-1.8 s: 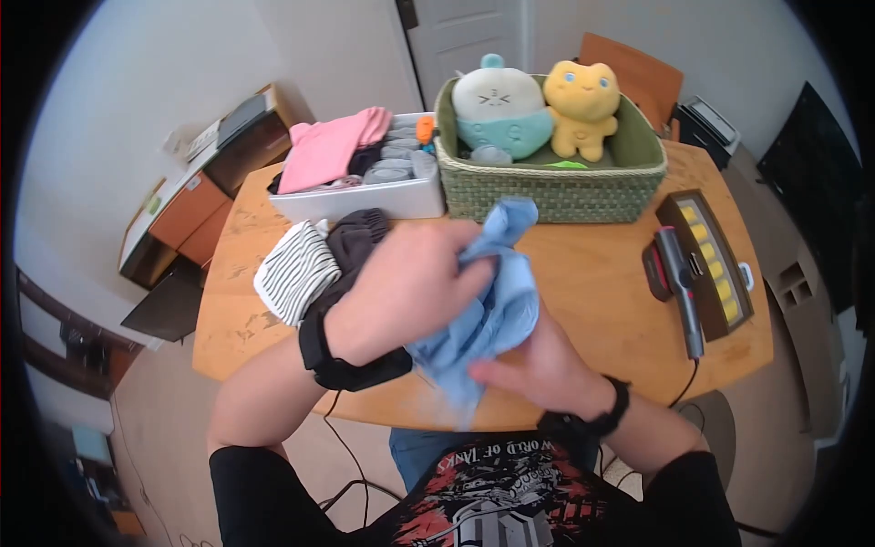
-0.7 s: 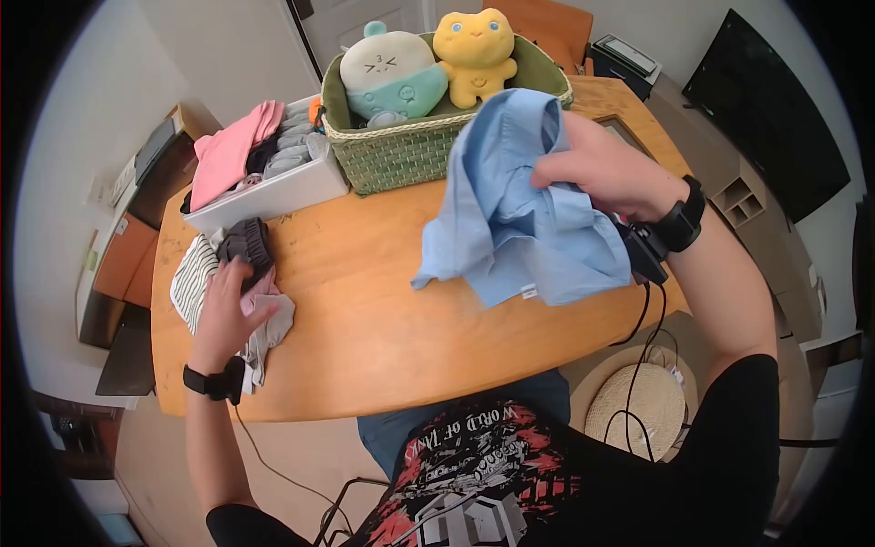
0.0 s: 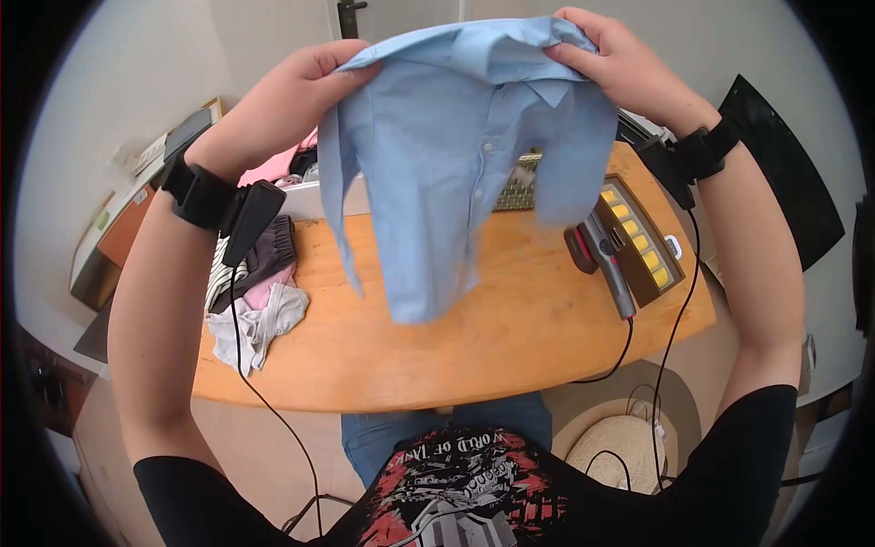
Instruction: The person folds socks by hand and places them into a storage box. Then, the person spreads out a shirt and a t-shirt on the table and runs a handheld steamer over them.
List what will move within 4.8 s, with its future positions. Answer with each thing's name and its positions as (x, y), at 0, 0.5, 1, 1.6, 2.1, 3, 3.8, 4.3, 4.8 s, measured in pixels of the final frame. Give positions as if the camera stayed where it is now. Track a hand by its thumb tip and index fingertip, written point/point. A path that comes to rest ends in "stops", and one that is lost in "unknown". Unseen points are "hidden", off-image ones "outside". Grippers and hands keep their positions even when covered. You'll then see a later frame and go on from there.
light blue button-up shirt: (444, 157) (447, 214) (464, 376) (452, 328) (454, 334) (460, 323) stops
gray and pink handheld steamer: (597, 253) (597, 253) (597, 253) (597, 253) (597, 253) (597, 253) (582, 234) (517, 314) (491, 305)
left hand: (380, 75)/(394, 73) (296, 195)/(300, 189) (293, 388)/(315, 381) (339, 300)/(333, 273) (351, 336)/(357, 297) (423, 317)/(428, 259) (396, 386)/(395, 352) (396, 384)/(394, 351) unknown
right hand: (548, 57)/(548, 49) (573, 147)/(562, 143) (621, 304)/(623, 301) (516, 258)/(522, 237) (563, 311)/(570, 287) (528, 331)/(547, 288) (603, 282)/(608, 233) (554, 364)/(557, 312) (521, 359)/(523, 310)

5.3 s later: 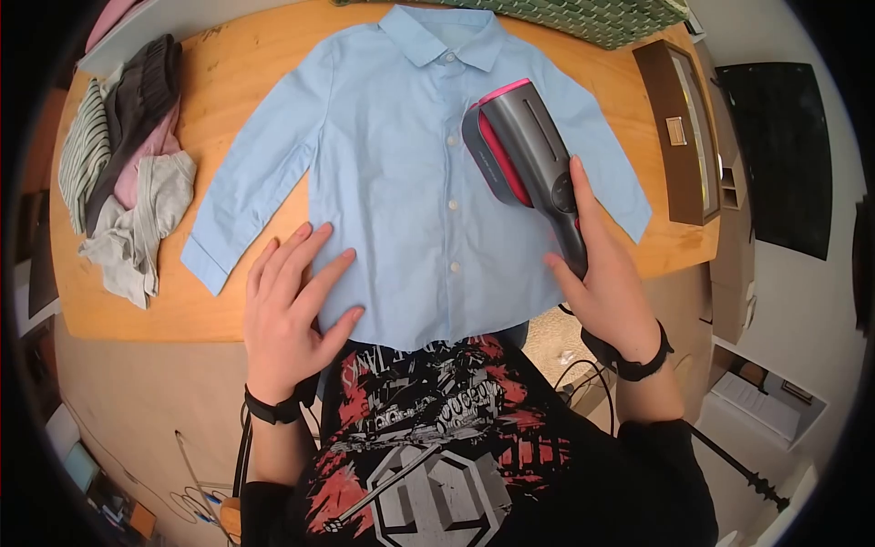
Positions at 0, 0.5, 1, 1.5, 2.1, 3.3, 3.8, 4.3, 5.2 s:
gray and pink handheld steamer: (526, 153) (523, 284) (535, 167) (532, 207) (528, 117) (529, 137) (539, 157) (495, 266) (387, 103)
right hand: (557, 263)/(577, 168) (551, 357)/(569, 293) (567, 260)/(582, 178) (567, 296)/(584, 216) (561, 210)/(589, 121) (563, 236)/(585, 149) (560, 247)/(592, 158) (533, 346)/(542, 275) (437, 201)/(420, 91)

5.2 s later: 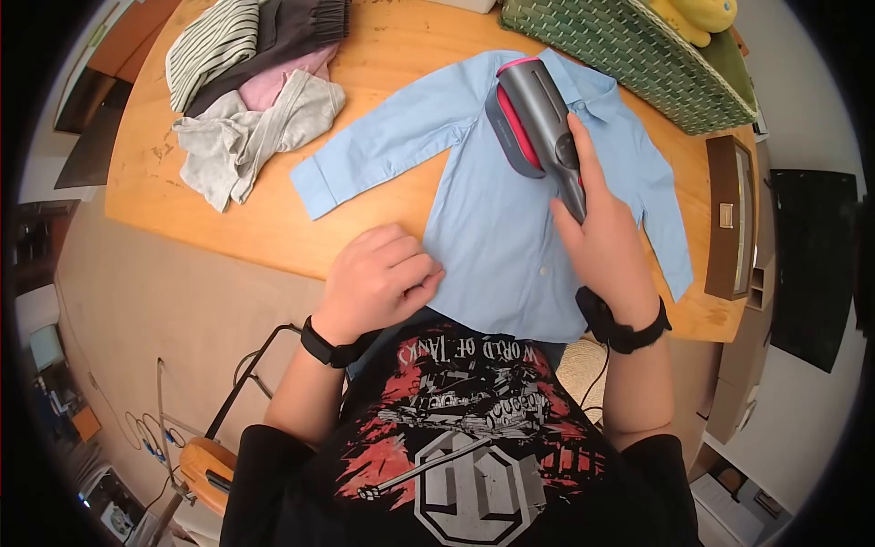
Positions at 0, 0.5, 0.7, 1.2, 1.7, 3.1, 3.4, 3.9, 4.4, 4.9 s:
light blue button-up shirt: (530, 212) (530, 212) (530, 212) (530, 212) (530, 212) (530, 212) (530, 212) (530, 212) (530, 212) (553, 198)
gray and pink handheld steamer: (535, 123) (529, 225) (526, 232) (518, 151) (362, 160) (694, 231) (712, 249) (722, 190) stops
left hand: (432, 272)/(429, 273) (430, 270)/(424, 272) (432, 270)/(422, 272) (359, 228)/(355, 203) (334, 216)/(331, 193) (344, 214)/(343, 191) (341, 214)/(339, 190) (341, 216)/(340, 192) (328, 213)/(323, 184) (318, 186)/(299, 183)
right hand: (563, 208)/(580, 124) (552, 300)/(572, 222) (548, 305)/(565, 231) (546, 242)/(558, 148) (437, 237)/(406, 146) (688, 286)/(725, 251) (706, 296)/(741, 267) (721, 232)/(744, 205) (725, 269)/(738, 250) (680, 270)/(698, 250)

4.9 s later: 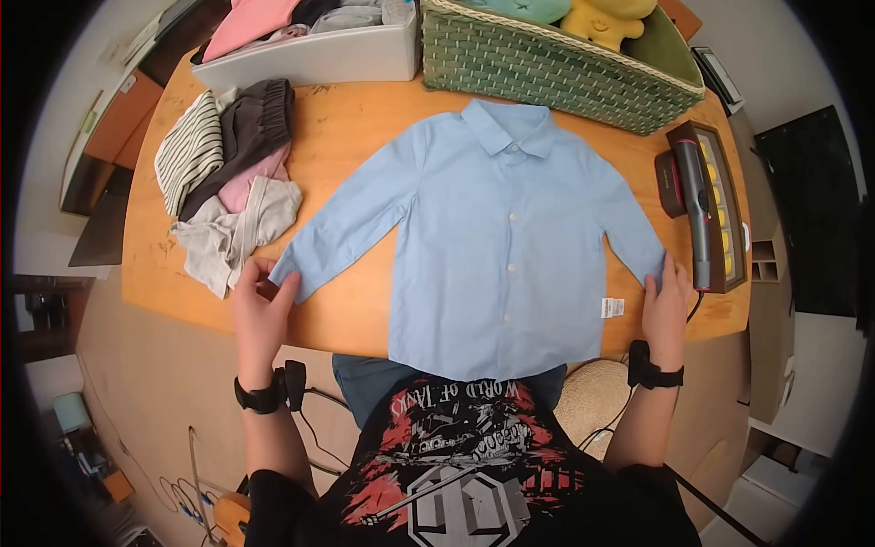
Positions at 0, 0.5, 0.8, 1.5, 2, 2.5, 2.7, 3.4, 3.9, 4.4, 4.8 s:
left hand: (290, 273)/(275, 273) (475, 340)/(469, 303) (418, 305)/(412, 259) (419, 302)/(407, 257) (405, 293)/(409, 259) (427, 274)/(452, 237) (437, 276)/(458, 234) (407, 366)/(416, 332) (392, 363)/(417, 341) (408, 369)/(427, 358) (441, 379)/(453, 369)
right hand: (656, 279)/(672, 253) (649, 280)/(668, 254) (646, 278)/(663, 264) (647, 268)/(660, 255) (570, 282)/(580, 224) (544, 326)/(550, 270) (542, 327)/(550, 270) (565, 364)/(572, 325) (543, 373)/(541, 337) (541, 364)/(531, 351) (581, 359)/(580, 342)

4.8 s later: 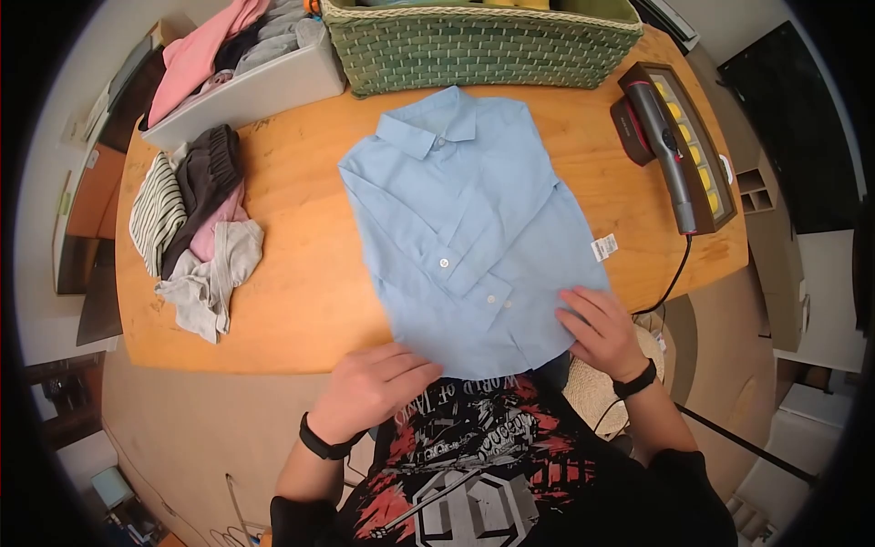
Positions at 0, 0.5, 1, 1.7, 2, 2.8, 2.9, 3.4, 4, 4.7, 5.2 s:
light blue button-up shirt: (472, 239) (455, 283) (451, 235) (447, 232) (447, 232) (469, 255) (459, 257) (469, 286) (463, 321) (427, 265) (429, 271)
left hand: (424, 381)/(432, 369) (387, 422)/(386, 415) (325, 205)/(322, 192) (401, 289)/(384, 220) (406, 301)/(384, 230) (465, 365)/(466, 352) (485, 372)/(481, 360) (356, 287)/(400, 293) (406, 337)/(415, 300) (344, 307)/(373, 274) (396, 369)/(404, 301)
right hand: (571, 333)/(564, 316) (584, 370)/(576, 362) (558, 173)/(561, 150) (507, 301)/(511, 231) (509, 299)/(513, 229) (499, 302)/(484, 307) (505, 292)/(491, 286) (535, 292)/(512, 259) (525, 324)/(501, 288) (526, 269)/(492, 245) (537, 332)/(490, 292)

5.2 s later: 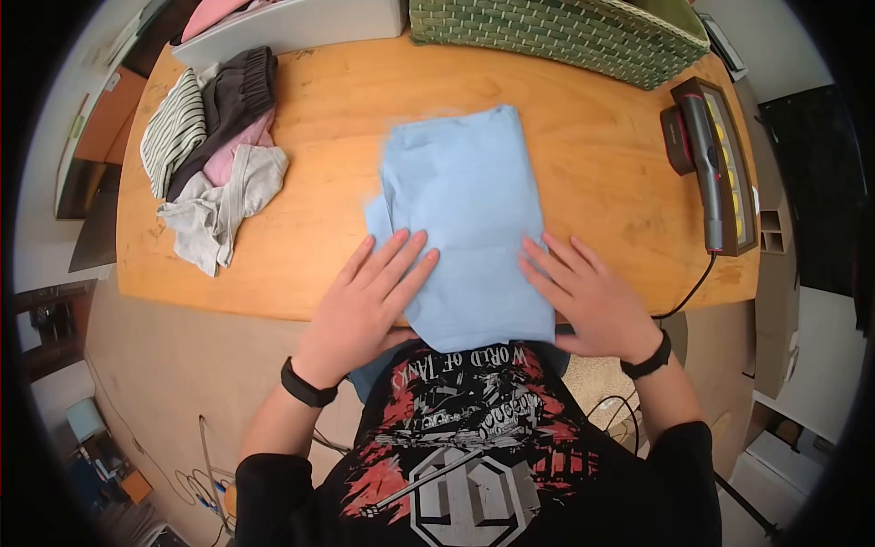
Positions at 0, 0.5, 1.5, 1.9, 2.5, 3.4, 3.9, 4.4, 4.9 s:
light blue button-up shirt: (468, 230) (473, 270) (472, 230) (479, 236) (479, 239) (495, 225) (494, 223) (484, 226) (472, 269)
left hand: (411, 329)/(437, 256) (399, 324)/(440, 284) (414, 219)/(396, 234) (453, 283)/(449, 188) (410, 270)/(379, 261) (469, 275)/(462, 191) (470, 271)/(457, 188) (466, 277)/(447, 191) (426, 305)/(424, 218)
right hand: (563, 314)/(527, 263) (552, 304)/(522, 289) (530, 226)/(553, 245) (514, 260)/(539, 180) (533, 220)/(557, 216) (537, 204)/(566, 204) (490, 276)/(513, 183) (498, 241)/(520, 156) (505, 271)/(493, 242)

